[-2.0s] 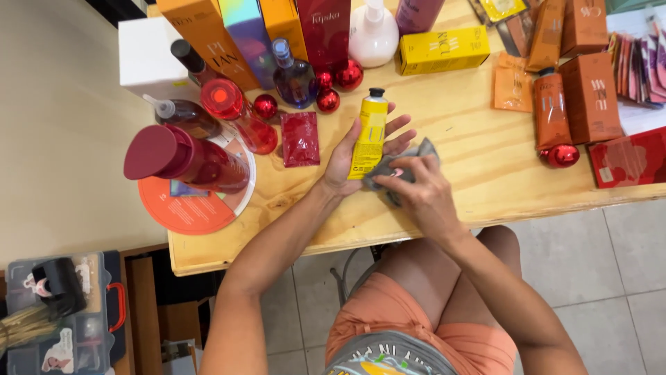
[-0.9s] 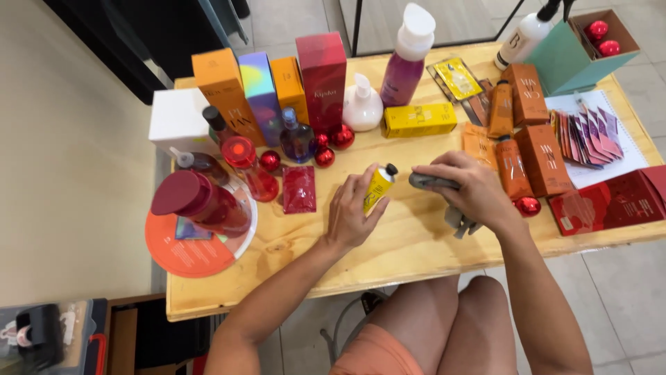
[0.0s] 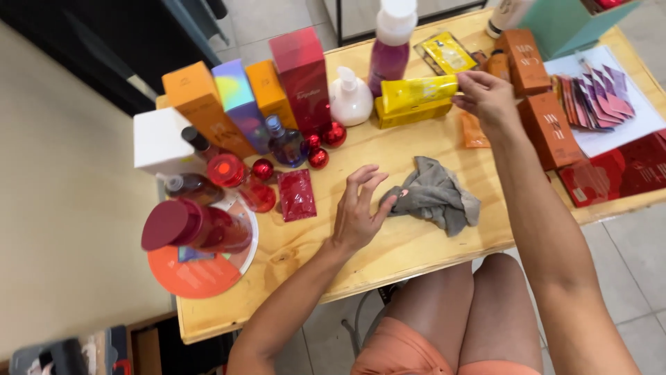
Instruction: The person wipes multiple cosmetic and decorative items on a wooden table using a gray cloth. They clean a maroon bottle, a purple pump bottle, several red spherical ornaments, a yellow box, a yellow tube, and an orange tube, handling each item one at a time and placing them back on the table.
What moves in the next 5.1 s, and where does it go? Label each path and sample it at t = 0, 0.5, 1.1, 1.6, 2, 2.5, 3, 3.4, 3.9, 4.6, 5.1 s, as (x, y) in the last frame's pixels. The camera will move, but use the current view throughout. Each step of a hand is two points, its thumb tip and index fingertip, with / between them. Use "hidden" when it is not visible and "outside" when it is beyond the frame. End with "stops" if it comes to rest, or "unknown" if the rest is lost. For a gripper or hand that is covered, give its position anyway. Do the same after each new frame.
gray cloth: (434, 197) (434, 197) (434, 197) (434, 197) (434, 197) (415, 203) (354, 181) (369, 166) (392, 182) (385, 183) (366, 221)
yellow tube with black cap: (421, 92) (404, 99) stops
yellow sample sachet: (447, 54) (442, 54) (457, 39) (390, 175) (361, 187) (354, 188) (355, 192) (368, 197) (365, 186) (368, 193) (364, 192)
left hand: (393, 195)/(385, 175) (380, 189)/(378, 176) (377, 188)/(371, 170) (368, 213)/(368, 161) (339, 179)/(359, 159) (334, 169)/(380, 163) (340, 176)/(375, 174) (356, 174)/(390, 176) (344, 172)/(377, 164) (344, 178)/(376, 172) (349, 175)/(384, 172)
right hand: (457, 78)/(455, 75) (444, 63)/(453, 58) (470, 56)/(476, 66) (423, 199)/(429, 191) (373, 232)/(377, 208) (419, 216)/(416, 186) (364, 194)/(354, 177) (380, 176)/(373, 158) (403, 191)/(389, 180) (391, 196)/(385, 174) (376, 237)/(359, 222)

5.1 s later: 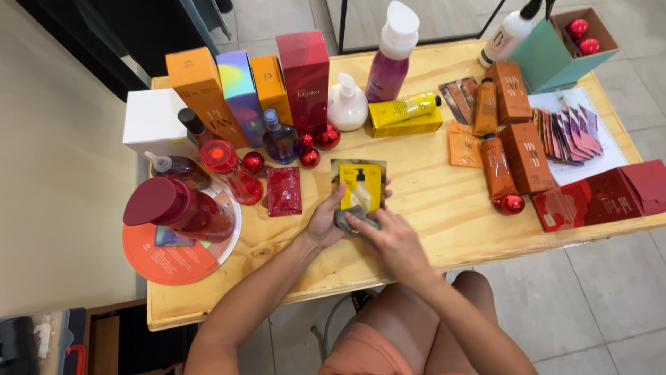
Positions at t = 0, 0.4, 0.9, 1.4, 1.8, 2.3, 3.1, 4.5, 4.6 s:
gray cloth: (356, 221) (385, 223) (391, 238) (391, 238) (391, 238) (391, 238) (391, 238) (382, 241) (381, 235)
yellow sample sachet: (360, 189) (339, 174) (369, 221) (392, 158) stops
orange sample sachet: (464, 146) (464, 146) (464, 146) (464, 146) (457, 144) (433, 179) (296, 195) stops
red ball ornament: (511, 204) (511, 204) (511, 204) (511, 204) (511, 204) (511, 204) (511, 204) (361, 211) (354, 203)
left hand: (345, 173)/(379, 174) (322, 164)/(346, 156) (361, 225)/(375, 217) (337, 189)/(366, 221) (343, 192)/(377, 217) (402, 222)/(400, 191) (296, 189)/(275, 166) (346, 218)/(352, 210) (339, 209)/(342, 211)
right hand: (363, 238)/(349, 221) (382, 230)/(370, 208) (413, 205)/(391, 197) (414, 163)/(420, 166) (445, 155)/(469, 149) (447, 201)/(446, 185) (440, 263)/(438, 257) (359, 222)/(362, 195) (355, 221)/(361, 191)

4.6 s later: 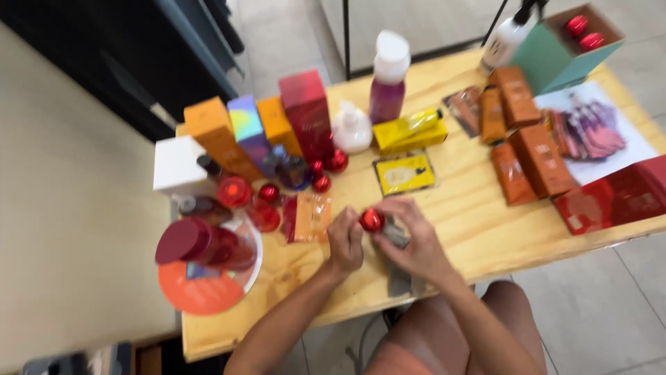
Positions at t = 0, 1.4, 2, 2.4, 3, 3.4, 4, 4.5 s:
gray cloth: (399, 250) (440, 225) (407, 248) (403, 239) (457, 219) (468, 218) stops
red ball ornament: (371, 220) (402, 212) (396, 214) (392, 216) (386, 208) (381, 211) (336, 180) (336, 181)
left hand: (356, 227)/(360, 229) (392, 219)/(386, 215) (393, 227)/(387, 231) (380, 222)/(388, 232) (367, 207)/(377, 220) (366, 204)/(374, 222) (379, 239)/(371, 250) (381, 239)/(374, 251)
right hand: (372, 237)/(374, 208) (446, 202)/(450, 181) (392, 244)/(390, 215) (407, 213)/(402, 192) (445, 205)/(451, 182) (385, 221)/(383, 195) (340, 188)/(342, 172) (345, 193)/(344, 173)

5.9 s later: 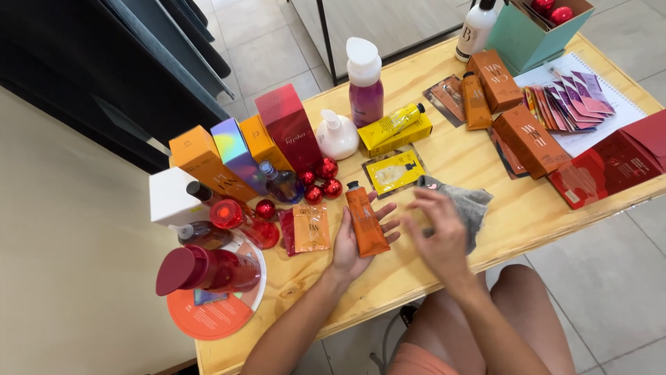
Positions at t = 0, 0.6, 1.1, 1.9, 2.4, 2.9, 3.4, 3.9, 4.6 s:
gray cloth: (465, 208) (400, 214) (363, 226) (358, 212) (406, 215) (348, 238) (341, 223) (372, 273) (442, 213)
red-orange tube with black cap: (365, 221) (375, 233) (368, 207) (371, 219) (373, 227) (359, 218) (362, 255) (362, 232) (401, 235)
left hand: (345, 207)/(375, 192) (365, 211)/(392, 207) (337, 204)/(388, 200) (340, 202)/(374, 195) (360, 206)/(374, 200) (337, 202)/(376, 187) (344, 203)/(371, 200) (341, 205)/(372, 202) (401, 243)/(389, 211)
right hand: (402, 215)/(409, 205) (395, 214)/(399, 189) (357, 258)/(344, 240) (357, 215)/(359, 186) (401, 217)/(420, 189) (342, 261)/(329, 247) (345, 242)/(334, 230) (381, 280)/(365, 282) (405, 233)/(409, 206)

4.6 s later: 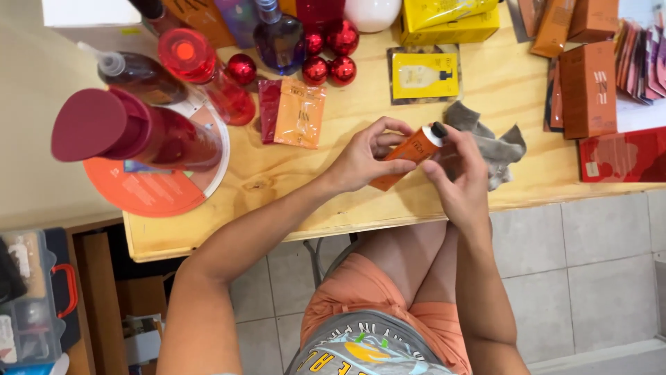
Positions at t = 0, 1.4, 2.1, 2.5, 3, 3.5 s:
gray cloth: (489, 146) (489, 146) (489, 146) (469, 146) (390, 117) (375, 162)
red-orange tube with black cap: (408, 156) (422, 56) stops
amber tube with black cap: (554, 26) outside (398, 131) (388, 138) (385, 152) (383, 116)
left hand: (412, 167)/(409, 125) (375, 115)/(389, 123) (385, 116)/(419, 116) (378, 110)/(424, 117) (388, 116)/(412, 117) (342, 89)/(406, 90)
right hand: (425, 158)/(442, 126) (526, 22)/(574, 5) (411, 146)/(434, 135) (455, 136)/(466, 114) (383, 125)/(390, 101) (358, 181)/(354, 169)

